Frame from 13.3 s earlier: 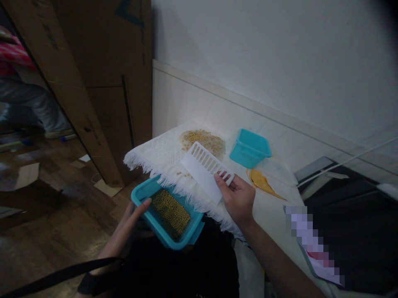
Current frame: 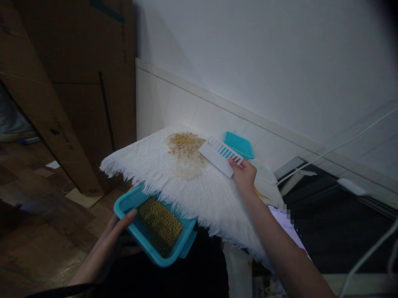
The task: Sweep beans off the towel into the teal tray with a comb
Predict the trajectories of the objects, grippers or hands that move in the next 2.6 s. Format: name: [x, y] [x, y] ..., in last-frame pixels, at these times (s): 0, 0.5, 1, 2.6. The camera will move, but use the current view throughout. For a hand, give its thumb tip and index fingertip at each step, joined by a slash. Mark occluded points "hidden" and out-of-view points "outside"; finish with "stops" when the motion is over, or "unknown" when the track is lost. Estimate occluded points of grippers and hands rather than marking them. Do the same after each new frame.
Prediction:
white plastic comb: [220, 156] [218, 156] [213, 158] [194, 157]
right hand: [228, 158]/[229, 160] [227, 159]/[227, 160] [225, 160]/[226, 159] [201, 159]/[202, 160]

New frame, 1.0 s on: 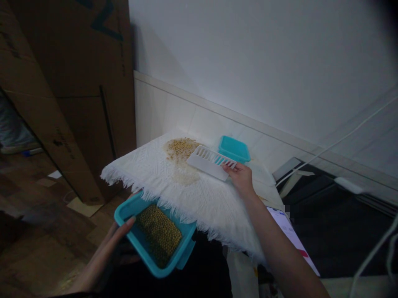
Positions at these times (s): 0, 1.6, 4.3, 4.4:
white plastic comb: [210, 162] [191, 163] [225, 172] [223, 173]
right hand: [222, 164]/[224, 163] [198, 164]/[200, 165] [230, 174]/[231, 179] [228, 174]/[230, 179]

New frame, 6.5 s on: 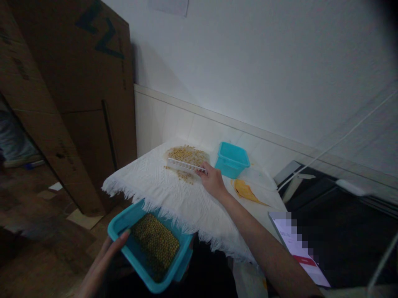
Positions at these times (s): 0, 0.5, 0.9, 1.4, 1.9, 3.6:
white plastic comb: [187, 168] [188, 169] [186, 172] [184, 169] [173, 168] [178, 180]
right hand: [196, 171]/[199, 175] [198, 172]/[202, 177] [196, 175]/[199, 180] [194, 171]/[197, 176] [182, 166]/[184, 169] [186, 182]/[188, 187]

